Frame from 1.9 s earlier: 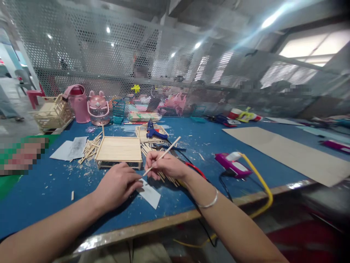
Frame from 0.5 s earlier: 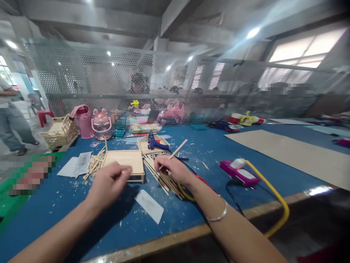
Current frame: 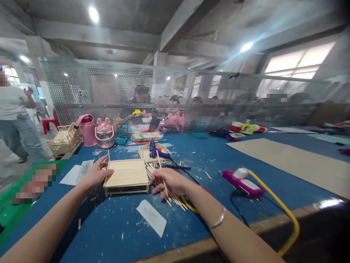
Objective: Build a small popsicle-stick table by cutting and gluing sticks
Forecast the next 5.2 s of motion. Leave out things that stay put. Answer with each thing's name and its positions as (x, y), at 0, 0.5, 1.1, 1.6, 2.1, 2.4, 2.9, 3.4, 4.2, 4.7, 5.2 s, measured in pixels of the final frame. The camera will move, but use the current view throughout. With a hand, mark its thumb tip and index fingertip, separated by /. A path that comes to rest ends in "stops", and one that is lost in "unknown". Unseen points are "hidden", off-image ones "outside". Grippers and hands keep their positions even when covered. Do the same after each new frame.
thin wooden stick: (162, 173) (168, 169) (174, 131) (148, 145) (131, 148) (130, 152) (131, 153) (132, 154) stops
popsicle-stick table: (127, 176) (135, 186) stops
left hand: (115, 168)/(109, 156) (122, 179)/(111, 160) (119, 170)/(116, 158) (119, 175)/(116, 157) (108, 149)/(110, 151) (109, 151)/(112, 151) (113, 156)/(113, 157) stops
right hand: (155, 176)/(152, 178) (159, 171)/(159, 173) (166, 141)/(164, 141) (160, 148)/(156, 149) (148, 147)/(145, 148) (146, 151)/(144, 152) (151, 149)/(148, 142) unknown

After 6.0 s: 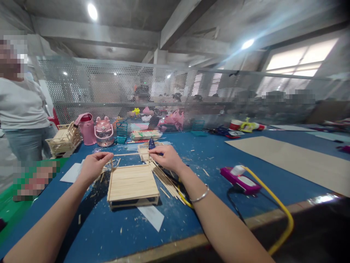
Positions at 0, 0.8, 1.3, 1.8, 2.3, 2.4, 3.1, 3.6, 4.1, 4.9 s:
left hand: (113, 155)/(112, 156) (114, 155)/(113, 156) (107, 148)/(108, 150) (114, 154)/(112, 149) (115, 153)/(112, 149) (114, 153)/(112, 150) (114, 154)/(111, 149) (110, 151)/(109, 149) (110, 155)/(109, 148) (112, 156)/(110, 150)

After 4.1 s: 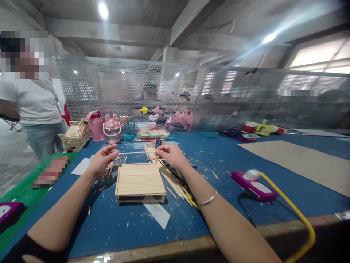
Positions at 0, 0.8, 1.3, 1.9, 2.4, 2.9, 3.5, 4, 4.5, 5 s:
thin wooden stick: (137, 153) (137, 152) (137, 152) (138, 152) (137, 152) (137, 152) (136, 152) (125, 134) (116, 141) (107, 148)
blue hot glue gun: (159, 142) (159, 142) (159, 142) (159, 142) (159, 142) (159, 142) (159, 142) (159, 142) (160, 148) (168, 142)
left hand: (118, 152)/(117, 146) (120, 153)/(118, 147) (121, 153)/(118, 147) (121, 153)/(119, 148) (122, 153)/(118, 148) (121, 152)/(118, 147) (120, 150)/(122, 147) (118, 144)/(123, 142) unknown
right hand: (155, 151)/(155, 153) (156, 151)/(155, 153) (156, 151)/(155, 154) (157, 152)/(154, 153) (156, 152)/(154, 153) (156, 152)/(154, 154) (156, 152)/(154, 154) (173, 135)/(169, 130) (165, 154)/(162, 147) (165, 145)/(166, 146)

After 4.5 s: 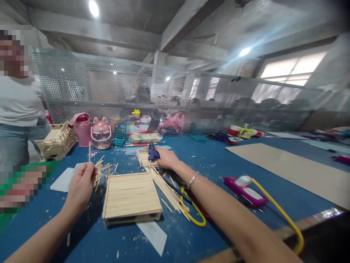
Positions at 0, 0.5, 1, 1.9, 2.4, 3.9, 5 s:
thin wooden stick: (104, 149) (93, 158) (93, 158) (94, 158) (94, 159) (89, 154) (91, 155)
blue hot glue gun: (153, 153) (161, 147) (170, 136) (166, 145) (165, 146) (122, 139) (122, 141)
right hand: (158, 160)/(155, 152) (158, 151)/(159, 151) (165, 139)/(166, 142) (169, 150)/(175, 153) (169, 150)/(175, 153) (122, 146)/(127, 147) (121, 148)/(126, 148)

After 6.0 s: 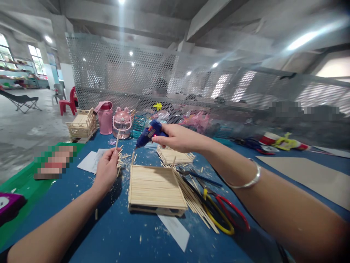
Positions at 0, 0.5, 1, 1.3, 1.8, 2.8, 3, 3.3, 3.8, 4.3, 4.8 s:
thin wooden stick: (117, 142) (116, 142) (128, 148) (136, 152) (138, 154) (146, 160) (152, 164) (159, 164) (166, 150) (151, 151) (150, 151)
blue hot glue gun: (150, 134) (149, 136) (195, 130) (184, 147) (199, 146) (187, 143) (184, 144) (210, 146) stops
right hand: (152, 139)/(157, 141) (153, 140)/(156, 141) (194, 137)/(189, 132) (187, 154)/(183, 142) (189, 153)/(198, 141) (189, 150)/(186, 143) (186, 151)/(184, 143) (185, 153)/(177, 151) (186, 152)/(180, 152) (174, 153)/(172, 153) (173, 153)/(171, 153)

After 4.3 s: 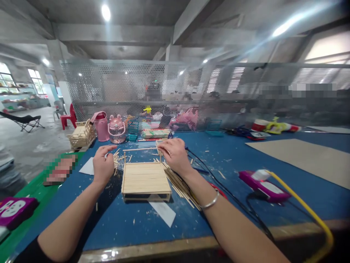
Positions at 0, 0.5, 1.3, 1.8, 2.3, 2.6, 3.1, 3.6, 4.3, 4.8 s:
left hand: (109, 154)/(116, 147) (116, 156)/(123, 151) (117, 157)/(124, 151) (118, 157)/(124, 151) (118, 157)/(124, 151) (118, 158)/(124, 151) (118, 158)/(125, 152) (118, 158)/(125, 152) (120, 157)/(121, 151) (125, 157)/(125, 155)
right hand: (159, 148)/(158, 148) (158, 148)/(157, 149) (158, 149)/(157, 149) (164, 148)/(160, 141) (167, 149)/(162, 143) (160, 157)/(158, 148) (153, 150)/(153, 151) (153, 152)/(151, 150) (169, 150)/(164, 149) (167, 152)/(162, 150)

